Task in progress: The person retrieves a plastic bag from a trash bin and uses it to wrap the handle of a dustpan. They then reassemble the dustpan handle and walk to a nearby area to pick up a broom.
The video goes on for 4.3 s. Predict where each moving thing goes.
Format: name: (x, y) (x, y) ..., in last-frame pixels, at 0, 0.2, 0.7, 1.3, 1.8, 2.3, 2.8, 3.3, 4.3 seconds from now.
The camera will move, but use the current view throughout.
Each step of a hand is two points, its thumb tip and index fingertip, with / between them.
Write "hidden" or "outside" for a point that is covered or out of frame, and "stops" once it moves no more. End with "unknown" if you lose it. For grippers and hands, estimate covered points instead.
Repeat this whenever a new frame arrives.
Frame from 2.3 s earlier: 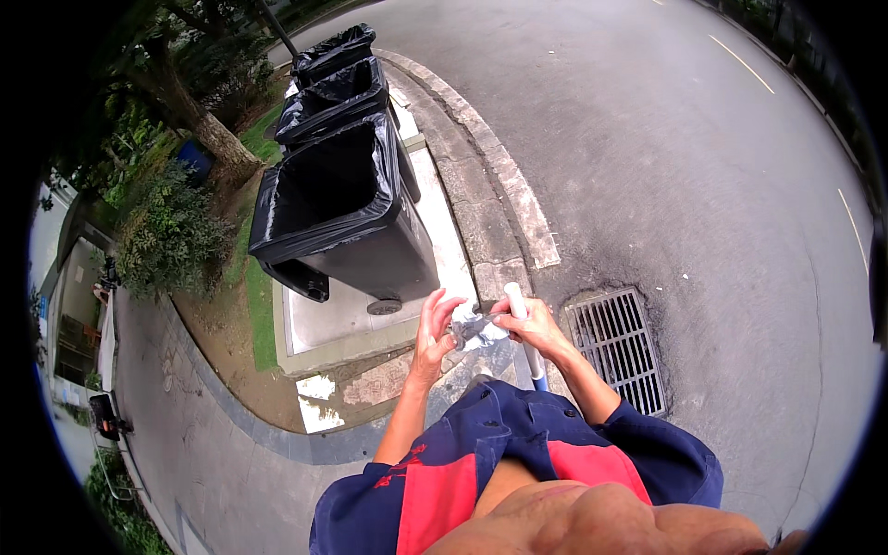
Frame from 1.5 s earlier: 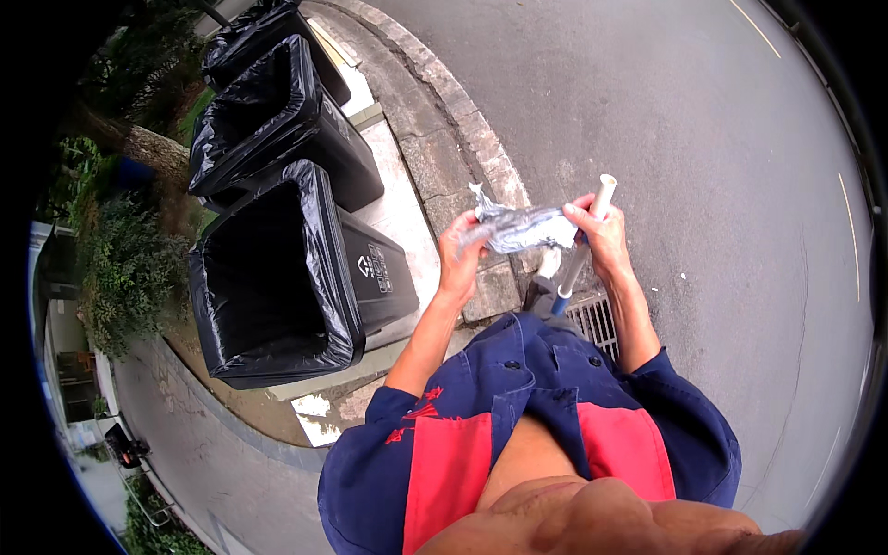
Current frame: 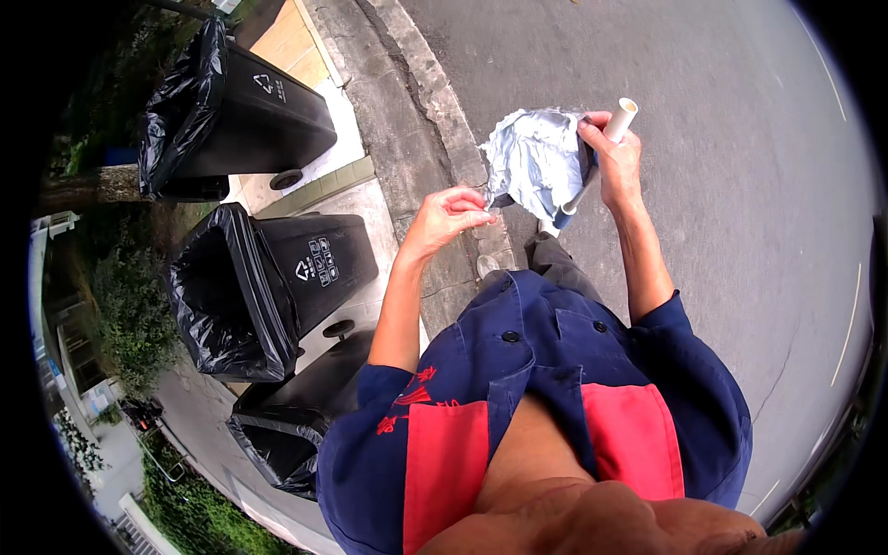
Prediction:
crumpled grey-white plastic bag: (536, 161) (529, 72) outside outside outside outside outside (251, 3) (206, 29)
white pole handle with blue grip: (590, 173) (586, 101) (516, 6) outside outside outside outside outside (214, 19)
left hand: (483, 212)/(483, 206) (450, 166)/(450, 164) (492, 55)/(430, 36) outside outside outside outside (226, 16)/(222, 21) (187, 41)/(185, 50)
right hand: (578, 128)/(578, 123) (591, 47)/(588, 50) outside outside outside outside outside (230, 16)/(232, 17) (201, 30)/(199, 37)

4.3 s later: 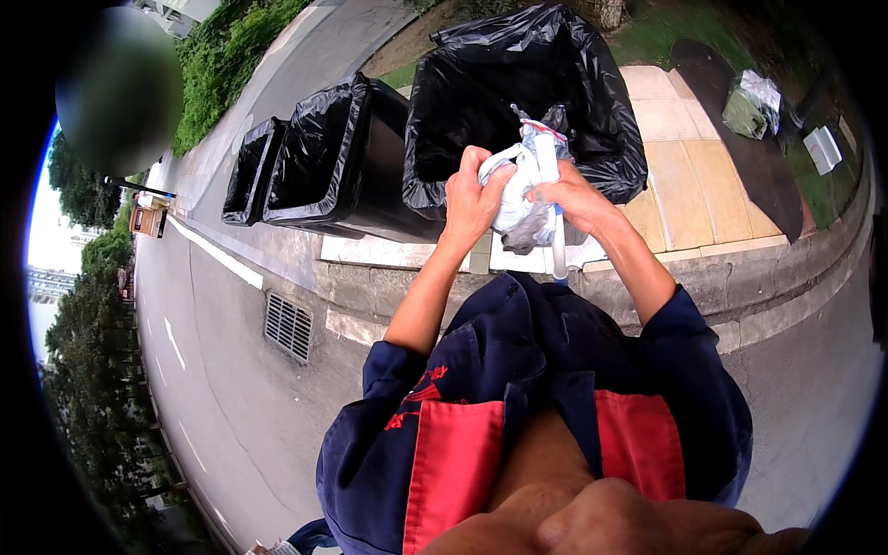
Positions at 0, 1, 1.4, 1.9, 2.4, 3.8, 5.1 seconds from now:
crumpled grey-white plastic bag: (522, 205) (596, 280) (640, 172) (613, 177) (561, 159) (277, 324) (226, 334)
white pole handle with blue grip: (555, 215) (645, 233) (666, 209) (641, 205) (627, 192) (297, 309) (224, 311)
torn strip of grey-white plastic: hidden (433, 141) (446, 109) (511, 137) hidden hidden hidden
left hand: (509, 166)/(490, 163) (383, 109)/(383, 119) (425, 82)/(405, 93) (598, 161)/(596, 136) (521, 153)/(525, 158) (274, 342)/(265, 329) (221, 335)/(220, 329)
right hand: (530, 192)/(522, 184) (621, 267)/(620, 259) (656, 155)/(660, 157) (634, 165)/(632, 152) (608, 145)/(612, 137) (279, 307)/(278, 295) (222, 325)/(226, 321)

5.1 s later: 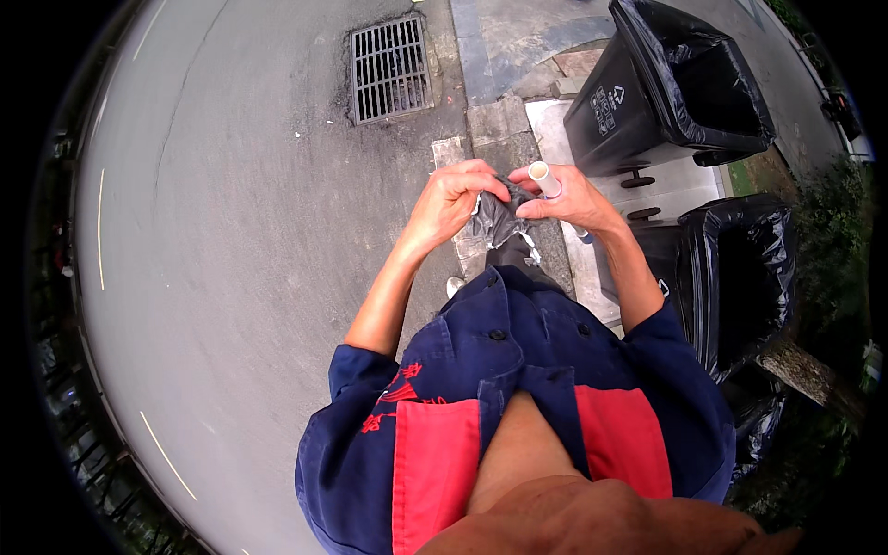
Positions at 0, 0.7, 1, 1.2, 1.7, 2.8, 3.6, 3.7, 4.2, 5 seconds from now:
crumpled grey-white plastic bag: (499, 216) (498, 42) outside outside outside outside outside outside outside outside
white pole handle with blue grip: (566, 205) (542, 28) outside outside outside outside outside outside outside outside
left hand: (480, 188)/(502, 190) (491, 15)/(488, 18) outside outside outside outside outside outside outside outside
right hand: (523, 204)/(519, 179) (513, 27)/(513, 22) outside outside outside outside outside outside outside outside

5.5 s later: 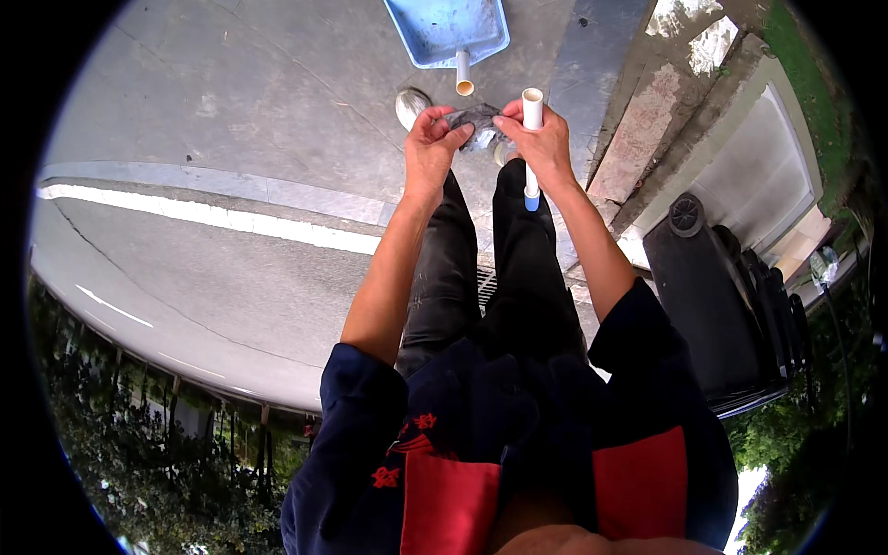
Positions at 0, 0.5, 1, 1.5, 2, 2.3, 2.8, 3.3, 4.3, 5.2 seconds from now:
crumpled grey-white plastic bag: (477, 126) (469, 88) (467, 86) (475, 88) (478, 86) (481, 87) (476, 88) (481, 91) (496, 133) (476, 96)
white pole handle with blue grip: (533, 155) (514, 132) (513, 129) (517, 238) (541, 196) (542, 190) (542, 198) (550, 196) (549, 229) (532, 202)
left hand: (467, 127)/(456, 111) (461, 90)/(441, 77) (478, 97)/(476, 82) (482, 100)/(477, 83) (483, 101)/(477, 81) (480, 101)/(478, 79) (466, 99)/(444, 71) (466, 91)/(468, 86) (474, 97)/(485, 110) (499, 96)/(501, 104)
right hand: (497, 119)/(507, 116) (485, 87)/(495, 84) (485, 87)/(496, 85) (510, 149)/(491, 161) (506, 148)/(520, 131) (496, 134)/(511, 125) (488, 128)/(498, 139) (493, 124)/(506, 136) (505, 180)/(520, 156) (489, 134)/(500, 135)

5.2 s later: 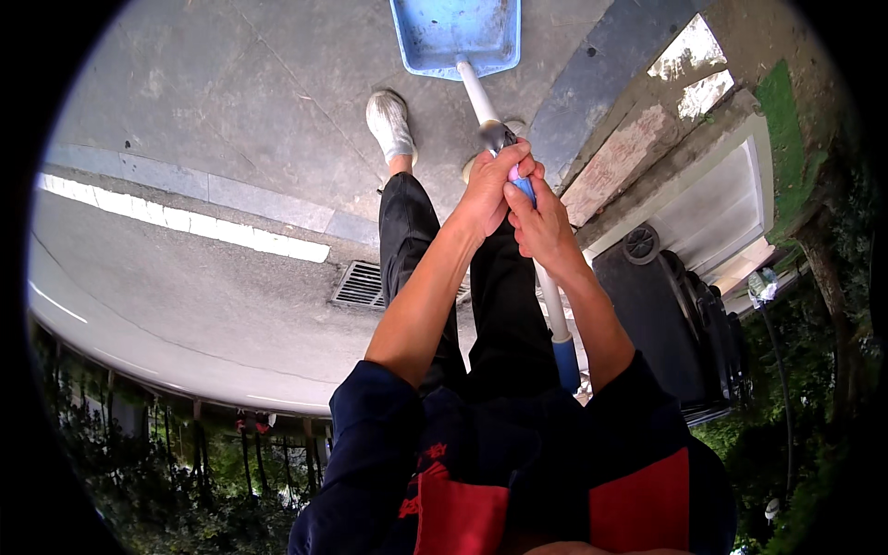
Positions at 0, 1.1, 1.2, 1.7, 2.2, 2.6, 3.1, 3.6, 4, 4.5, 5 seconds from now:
crumpled grey-white plastic bag: (498, 136) (508, 165) (510, 170) (533, 274) hidden hidden hidden hidden hidden hidden hidden
white pole handle with blue grip: (544, 271) (565, 283) (557, 284) (573, 395) outside (640, 547) outside outside (651, 525) (655, 545) (691, 525)
blue dustpan with white stem: (457, 32) (455, 26) (455, 25) outside hidden hidden hidden hidden hidden hidden hidden
left hand: (526, 143)/(524, 151) (486, 92)/(496, 111) (497, 97)/(503, 114) (482, 77)/(462, 98) unknown
right hand: (508, 186)/(513, 185) (512, 195)/(523, 212) (511, 201)/(520, 216) (526, 317)/(559, 289) outside/(573, 548) outside/(661, 537) outside outside outside/(677, 544) outside outside/(665, 545)

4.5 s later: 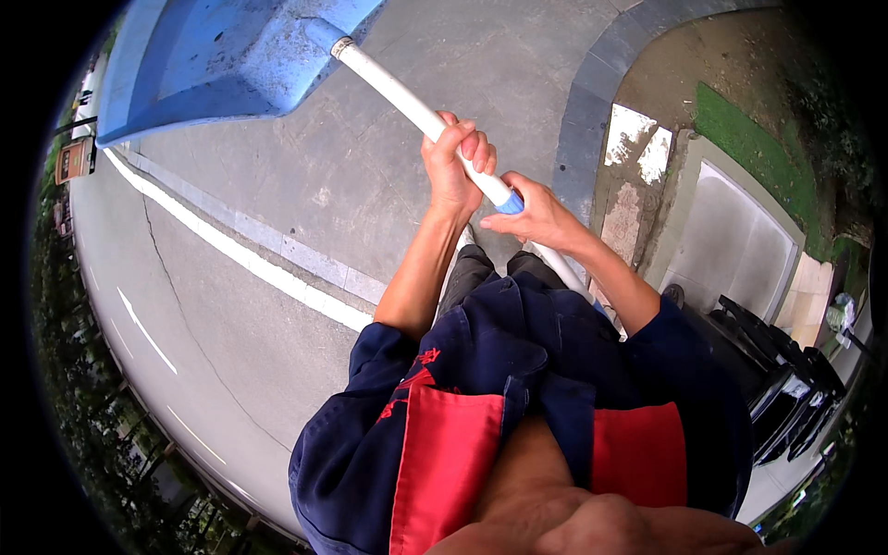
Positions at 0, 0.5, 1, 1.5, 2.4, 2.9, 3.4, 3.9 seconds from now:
white pole handle with blue grip: (555, 261) (545, 217) (495, 136) (471, 149) (721, 326) (746, 298) (744, 156) hidden
blue dustpan with white stem: (229, 58) (241, 90) (191, 209) (218, 283) (199, 485) (120, 238) outside hidden
left hand: (470, 122)/(455, 124) (420, 108)/(422, 135) (364, 114)/(376, 136) (359, 162)/(372, 172) (555, 249)/(544, 307) (641, 95)/(628, 143) (561, 31)/(560, 38) outside
right hand: (490, 218)/(501, 203) (480, 195)/(492, 193) (451, 158)/(457, 141) (445, 176)/(443, 161) (643, 332)/(637, 297) (694, 270)/(692, 259) (834, 261)/(816, 197) (774, 8)/outside

